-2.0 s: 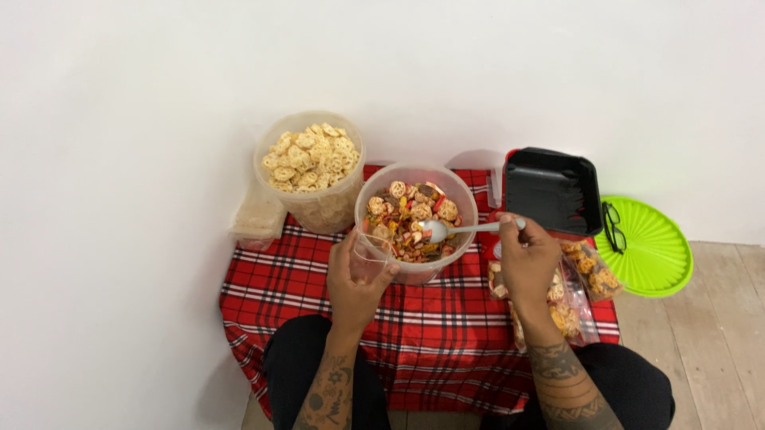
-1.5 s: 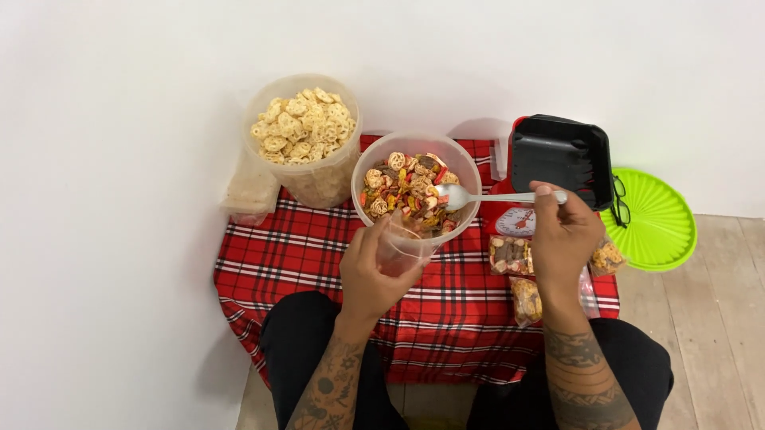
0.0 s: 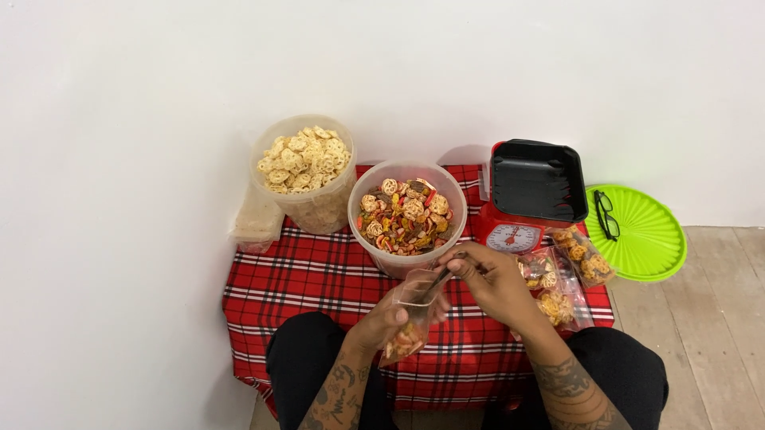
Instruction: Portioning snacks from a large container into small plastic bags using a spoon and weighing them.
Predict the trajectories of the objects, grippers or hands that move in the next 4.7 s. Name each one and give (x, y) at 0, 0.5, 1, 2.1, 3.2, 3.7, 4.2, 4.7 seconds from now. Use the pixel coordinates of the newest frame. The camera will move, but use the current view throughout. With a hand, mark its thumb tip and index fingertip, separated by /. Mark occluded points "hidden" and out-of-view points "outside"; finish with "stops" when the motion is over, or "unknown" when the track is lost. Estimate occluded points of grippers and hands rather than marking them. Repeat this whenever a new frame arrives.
metal spoon: (440, 278) (455, 272) (445, 285) (434, 285) (442, 266) (457, 230) (426, 246) hidden
small clear plastic bag: (410, 319) (423, 293) (424, 303) (405, 309) (422, 287) (376, 264) (372, 268) (495, 209)
left hand: (406, 315)/(443, 278) (427, 329)/(445, 284) (430, 323)/(447, 282) (407, 336)/(435, 285) (444, 296)/(419, 255) (405, 272)/(372, 243) (402, 271)/(367, 243) (543, 239)/(479, 168)
right hand: (447, 262)/(435, 261) (470, 261)/(462, 267) (449, 288)/(445, 284) (443, 291)/(437, 288) (464, 260)/(451, 262) (492, 238)/(480, 246) (437, 273)/(433, 238) (510, 279)/(530, 236)

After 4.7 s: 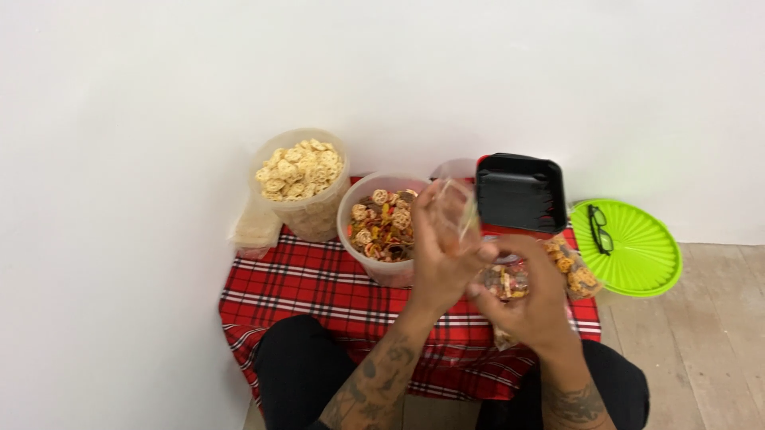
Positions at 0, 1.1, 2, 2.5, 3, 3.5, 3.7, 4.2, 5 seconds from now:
small clear plastic bag: (454, 219) (526, 173) (529, 174) (526, 174) (532, 165) (433, 237) (376, 246) (336, 249) (345, 250)
left hand: (491, 246)/(444, 180) (533, 183)/(479, 160) (535, 176)/(488, 164) (532, 162)/(490, 165) (553, 174)/(501, 158) (467, 263)/(420, 219) (402, 267)/(351, 218) (361, 262)/(328, 232) (369, 262)/(331, 230)
right hand: (475, 286)/(493, 245) (547, 187)/(582, 165) (550, 187)/(566, 173) (542, 190)/(547, 188) (544, 191)/(553, 176) (454, 297)/(461, 265) (441, 288)/(435, 277) (422, 252)/(425, 226) (405, 259)/(400, 249)

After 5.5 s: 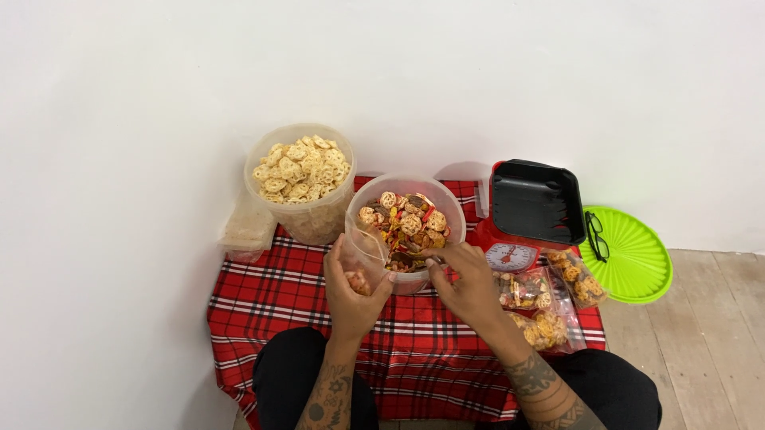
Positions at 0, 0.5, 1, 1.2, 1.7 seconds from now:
metal spoon: (421, 256) (431, 248) (461, 231) (477, 228) (430, 271)
small clear plastic bag: (363, 262) (355, 254) (379, 253) (387, 256) (410, 279)
left hand: (395, 275)/(346, 237) (384, 266)/(339, 229) (380, 281)/(358, 230) (400, 286)/(369, 235) (420, 301)/(396, 248)
right hand: (429, 262)/(422, 253) (457, 246)/(447, 234) (495, 231)/(496, 218) (517, 228)/(518, 214) (443, 277)/(434, 263)

